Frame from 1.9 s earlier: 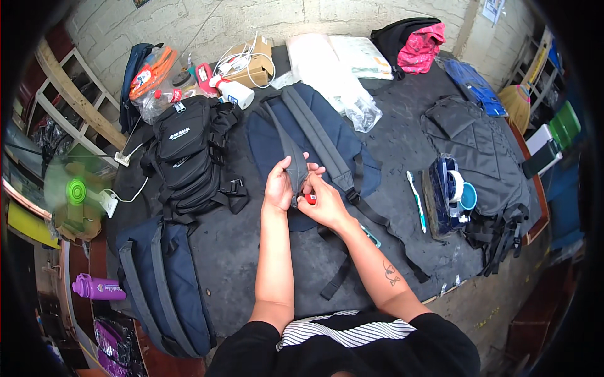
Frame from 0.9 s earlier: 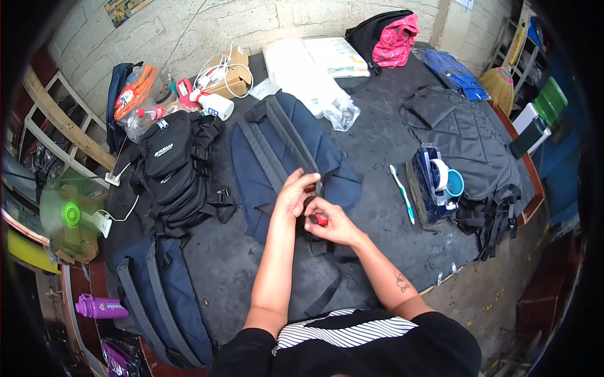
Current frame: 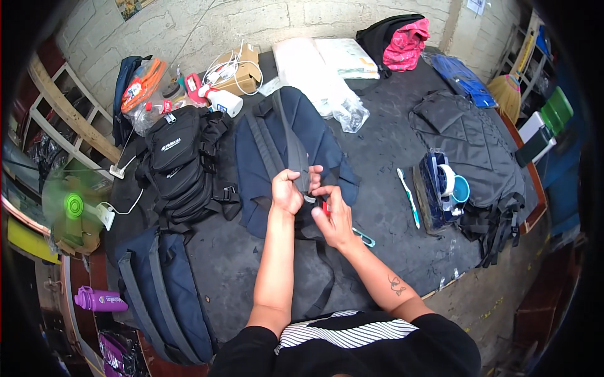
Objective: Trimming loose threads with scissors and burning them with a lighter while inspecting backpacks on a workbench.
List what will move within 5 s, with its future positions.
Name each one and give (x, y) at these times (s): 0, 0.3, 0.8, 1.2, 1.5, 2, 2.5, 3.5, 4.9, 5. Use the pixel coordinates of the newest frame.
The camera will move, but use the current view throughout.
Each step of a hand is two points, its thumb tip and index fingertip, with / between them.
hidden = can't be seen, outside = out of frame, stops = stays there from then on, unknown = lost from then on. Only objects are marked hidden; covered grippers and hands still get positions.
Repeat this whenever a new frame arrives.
red lighter: (326, 207) (329, 200) (319, 201) (319, 201) (319, 202) (319, 189) (322, 183) (313, 186) (348, 186) (370, 190)
left hand: (293, 172)/(311, 158) (295, 173)/(313, 151) (288, 157)/(314, 153) (293, 158)/(315, 156) (293, 159)/(314, 157) (283, 165)/(307, 155) (294, 166)/(307, 162) (290, 164)/(308, 164) (303, 170)/(307, 169) (292, 179)/(301, 176)
right hand: (314, 208)/(322, 193) (316, 197)/(328, 193) (310, 198)/(320, 192) (309, 199)/(320, 193) (309, 199)/(320, 194) (312, 186)/(321, 179) (308, 181)/(320, 176) (304, 184)/(313, 178) (339, 183)/(350, 181) (360, 187)/(372, 183)

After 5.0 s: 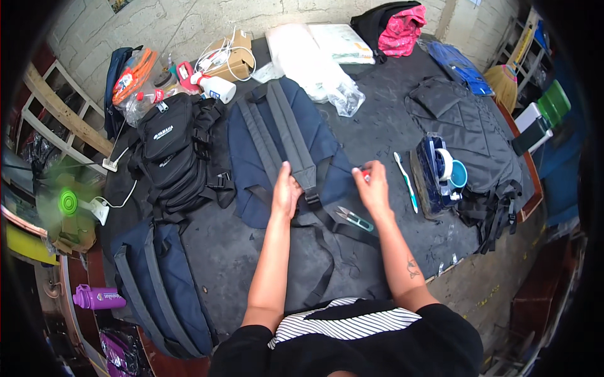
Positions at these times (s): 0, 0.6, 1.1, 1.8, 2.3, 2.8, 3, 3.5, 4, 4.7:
navy backpack with grey straps: (285, 151) (293, 176) (298, 197) (298, 197) (298, 197) (298, 197) (291, 185) (293, 180) (293, 178) (294, 174)
red lighter: (366, 175) (399, 171) (399, 171) (399, 171) (399, 171) (393, 164) (373, 203) (351, 193) stops
teal thread snips: (355, 219) (367, 231) (387, 236) stops
white and teal toothbrush: (407, 182) (407, 182) (407, 182) (403, 196) (395, 188) (399, 195) stops
left hand: (288, 164)/(296, 162) (307, 245)/(301, 212) (293, 246)/(287, 229) unknown
right hand: (357, 172)/(368, 168) (371, 225)/(377, 221) (406, 189)/(411, 181) (405, 201)/(411, 195) (403, 196)/(409, 189) (394, 161)/(401, 158) (373, 186)/(375, 178) (342, 187)/(354, 187) stops

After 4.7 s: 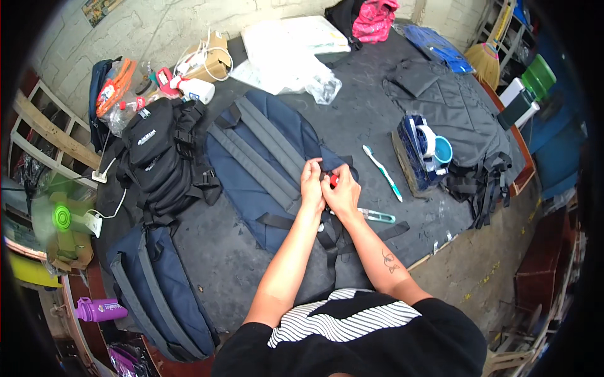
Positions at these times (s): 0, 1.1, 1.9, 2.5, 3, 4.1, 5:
red lighter: (334, 179) (335, 180) (337, 180) (302, 205) (271, 227) hidden (276, 228)
left hand: (311, 161)/(319, 161) (352, 309)/(405, 332) (256, 359)/outside (246, 210)/(247, 200) (245, 206)/(259, 207) (247, 204)/(268, 206) (245, 205)/(261, 201)
right hand: (324, 178)/(336, 174) (329, 175)/(339, 173) (327, 176)/(337, 172) (292, 236)/(298, 225) (270, 231)/(274, 214) stops

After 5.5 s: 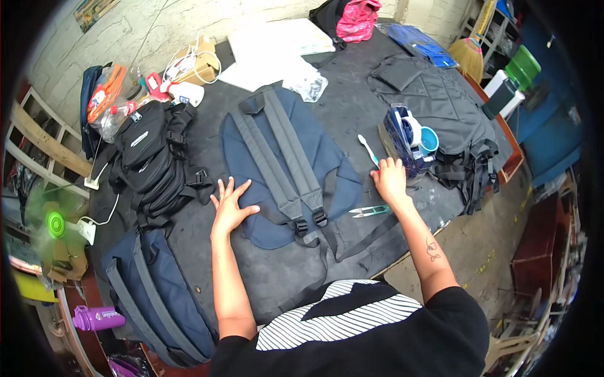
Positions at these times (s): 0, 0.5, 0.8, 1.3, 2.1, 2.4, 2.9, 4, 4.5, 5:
navy backpack with grey straps: (285, 165) (288, 165) (282, 166) (285, 163) (285, 163) (285, 163) (285, 163) (285, 163) (295, 177) (292, 181)
red lighter: (328, 199) (379, 180) stops
white and teal toothbrush: (370, 154) (372, 134) (331, 153) (309, 200) (318, 193) (315, 167) (289, 155) (439, 145) stops
left hand: (259, 207)/(246, 181) (287, 205)/(289, 189) (285, 193)/(288, 187) (283, 199)/(281, 171) unknown
right hand: (372, 172)/(383, 165) (375, 143)/(381, 139) (338, 167)/(335, 161) (328, 210)/(318, 199) (343, 203)/(332, 197) (329, 179)/(323, 175) (300, 158)/(299, 160) (448, 145)/(446, 143) (443, 167)/(445, 153) (441, 168)/(442, 155)

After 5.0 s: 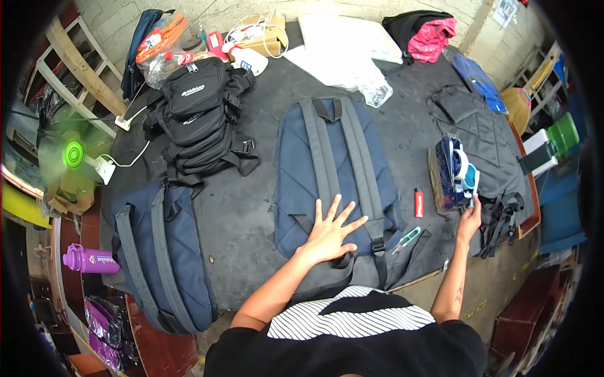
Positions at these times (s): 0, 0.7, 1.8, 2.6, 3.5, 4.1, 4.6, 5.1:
white and teal toothbrush: (475, 188) (489, 190) (298, 130) (342, 173) (401, 199) (383, 172) (377, 155) (358, 127)
right hand: (471, 208)/(476, 196) (478, 205)/(486, 195) (310, 138)/(310, 137) (354, 192)/(354, 180) (410, 233)/(404, 213) (384, 191)/(387, 184) (382, 167)/(382, 161) (343, 144)/(344, 144)

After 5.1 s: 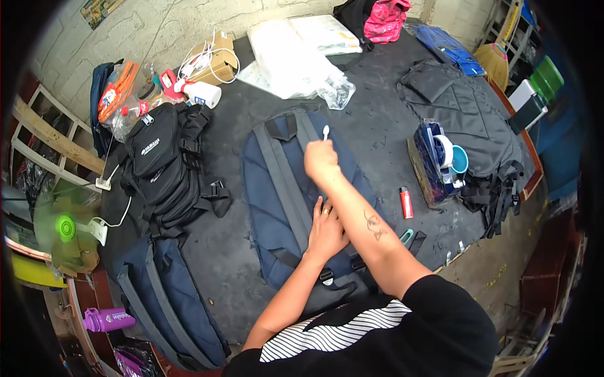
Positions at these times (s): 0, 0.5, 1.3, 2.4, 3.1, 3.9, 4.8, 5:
navy backpack with grey straps: (304, 196) (304, 196) (304, 196) (304, 196) (317, 207) (319, 213) (325, 217) (324, 218)
teal thread snips: (406, 238) (406, 238) (406, 238) (406, 238) (414, 226) (412, 242) (319, 127) (315, 127)
white and teal toothbrush: (326, 136) (349, 162) (323, 161) (394, 153) (408, 172) stops
left hand: (352, 226)/(350, 209) (350, 223)/(348, 212) (347, 215)/(338, 198) (285, 151)/(290, 131) (282, 130)/(275, 133) (294, 131)/(292, 119) (294, 111)/(294, 113) (295, 111)/(295, 115)
right hand: (314, 158)/(315, 157) (348, 190)/(353, 181) (337, 171)/(331, 161) (399, 186)/(401, 170) (409, 224)/(416, 217) (413, 242)/(409, 227) (316, 130)/(325, 122) (313, 128)/(321, 121)

